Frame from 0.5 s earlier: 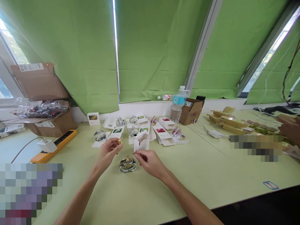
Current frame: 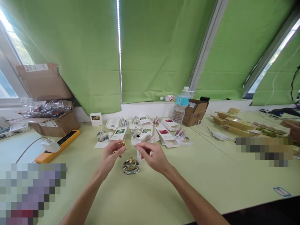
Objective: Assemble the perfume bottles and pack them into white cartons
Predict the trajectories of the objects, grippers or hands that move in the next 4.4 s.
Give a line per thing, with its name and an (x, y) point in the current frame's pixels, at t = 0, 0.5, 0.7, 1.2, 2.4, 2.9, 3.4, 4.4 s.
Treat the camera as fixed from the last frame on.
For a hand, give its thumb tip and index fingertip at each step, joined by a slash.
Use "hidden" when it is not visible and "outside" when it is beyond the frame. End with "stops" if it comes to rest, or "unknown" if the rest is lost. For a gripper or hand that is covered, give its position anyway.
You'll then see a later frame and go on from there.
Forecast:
gold bottle cap: (123, 144) (129, 150) (130, 153) (132, 157) (132, 158) stops
left hand: (126, 147)/(125, 143) (130, 155)/(129, 150) (131, 158)/(131, 153) (133, 161)/(133, 156) (132, 159)/(132, 158) (130, 154)/(131, 159) (130, 154)/(132, 157) (130, 155)/(130, 159)
right hand: (139, 148)/(136, 151) (139, 149)/(135, 150) (139, 150)/(135, 152) (138, 152)/(135, 155) (135, 156)/(133, 161) stops

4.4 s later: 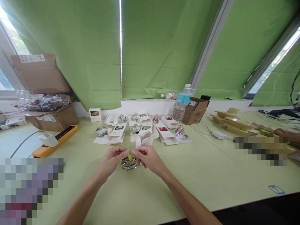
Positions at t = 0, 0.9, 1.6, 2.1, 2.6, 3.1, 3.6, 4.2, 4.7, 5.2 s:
round glass perfume bottle: (129, 163) (129, 163) (129, 163) (132, 163) (139, 156) (162, 136) (165, 134) (159, 140) (151, 146) (147, 148)
gold bottle cap: (130, 155) (130, 155) (132, 155) (137, 153) (145, 146) (172, 127) (175, 127) (162, 134) (154, 139) (150, 142)
white perfume carton: (144, 140) (144, 140) (144, 140) (144, 140) (144, 140) (144, 140) (144, 140) (144, 140) (139, 148) (133, 151)
left hand: (130, 150)/(130, 155) (129, 150)/(130, 153) (132, 165)/(132, 164) (134, 162)/(135, 162) (128, 147)/(130, 154) (130, 151)/(130, 156) (130, 152)/(130, 157) (131, 151)/(130, 157) (132, 154)/(128, 149) (130, 154)/(127, 150)
right hand: (133, 151)/(132, 158) (135, 153)/(133, 155) (134, 166)/(132, 160) (134, 169)/(138, 165) (140, 160)/(143, 158) (164, 132)/(159, 128) (166, 130)/(164, 129) (157, 140)/(158, 141) (151, 145)/(151, 146) (148, 149)/(148, 149)

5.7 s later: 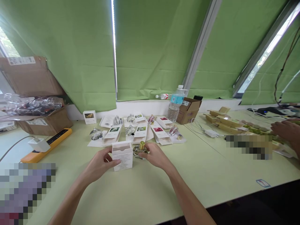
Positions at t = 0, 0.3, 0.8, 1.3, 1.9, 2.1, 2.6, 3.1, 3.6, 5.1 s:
round glass perfume bottle: (139, 151) (138, 155) (139, 156) (139, 156) (138, 150) (138, 149) (138, 143) (139, 137) (117, 144) (122, 146)
gold bottle cap: (142, 146) (141, 149) (140, 149) (140, 150) (142, 143) (142, 143) (146, 137) (151, 132) (125, 133) (128, 137)
white perfume carton: (123, 156) (122, 157) (120, 156) (119, 156) (116, 157) (115, 157) (109, 159) (109, 157) (106, 162) (115, 159)
left hand: (121, 160)/(121, 154) (121, 159)/(120, 153) (119, 157)/(116, 146) (119, 156)/(120, 151) (119, 155)/(121, 156) (119, 156)/(121, 156) (114, 151)/(123, 152) (117, 151)/(118, 145) (119, 152)/(121, 143) (117, 150)/(116, 149)
right hand: (141, 153)/(145, 155) (140, 157)/(145, 158) (140, 159)/(140, 156) (140, 157)/(142, 157) (139, 149)/(146, 152) (139, 148)/(146, 151) (142, 142)/(147, 146) (145, 138)/(146, 138) (121, 142)/(123, 140) (125, 147)/(128, 142)

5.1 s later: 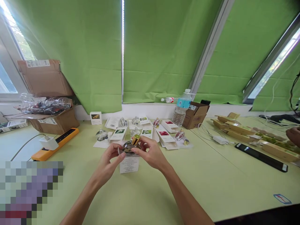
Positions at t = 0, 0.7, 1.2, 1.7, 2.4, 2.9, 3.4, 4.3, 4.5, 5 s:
round glass perfume bottle: (130, 149) (131, 151) (130, 151) (130, 152) (130, 151) (130, 153) (129, 155) (129, 156) (129, 157) hidden
gold bottle cap: (135, 140) (133, 144) (133, 145) (134, 146) (135, 147) (135, 149) (133, 151) (133, 154) stops
left hand: (124, 152)/(123, 151) (126, 155)/(128, 150) (126, 156)/(128, 151) (126, 156)/(127, 152) (126, 156)/(128, 148) (129, 162)/(128, 152) (130, 163)/(129, 159) (129, 165)/(131, 159) stops
right hand: (133, 150)/(135, 145) (132, 154)/(132, 146) (132, 154)/(132, 148) (131, 153)/(130, 142) (132, 153)/(132, 144) (132, 156)/(132, 148) (132, 158)/(130, 153) (133, 160)/(132, 157) (133, 160)/(133, 159) (135, 159)/(128, 157)

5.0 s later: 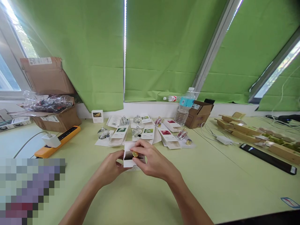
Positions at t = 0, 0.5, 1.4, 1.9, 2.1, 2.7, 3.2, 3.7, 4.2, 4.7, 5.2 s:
gold bottle cap: (135, 154) (135, 155) hidden hidden (133, 159) (137, 168) (136, 167) (136, 162) (135, 154) (135, 152) hidden
white perfume carton: (132, 161) (132, 161) (132, 160) (133, 160) (133, 161) (137, 167) (137, 166) (136, 160) (135, 159) stops
left hand: (131, 165)/(134, 158) (132, 166)/(133, 160) (132, 165)/(132, 161) (132, 165)/(132, 160) (132, 168)/(133, 160) (133, 176)/(137, 161) (132, 174)/(135, 159) (131, 170)/(134, 158) (130, 160)/(134, 152) (128, 158)/(129, 150) (126, 154)/(123, 156)
right hand: (138, 158)/(130, 156) (138, 158)/(133, 157) (134, 158)/(136, 165) (135, 155)/(138, 165) (135, 156)/(137, 165) (139, 156)/(150, 167) (141, 153)/(154, 165) (144, 145)/(147, 159) (145, 140)/(143, 149) stops

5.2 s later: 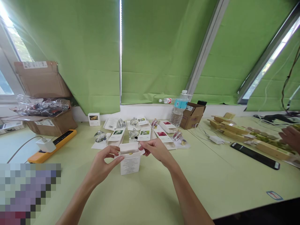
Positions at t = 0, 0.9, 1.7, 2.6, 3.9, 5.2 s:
left hand: (122, 156)/(119, 158) (122, 153)/(119, 156) (122, 153)/(119, 156) (124, 152)/(122, 150) (125, 153)/(126, 152) (125, 152)/(125, 152)
right hand: (142, 142)/(140, 151) (140, 150)/(139, 152) (139, 151)/(141, 152) (137, 150)/(135, 152) (136, 149)/(134, 154) (139, 151)/(133, 151)

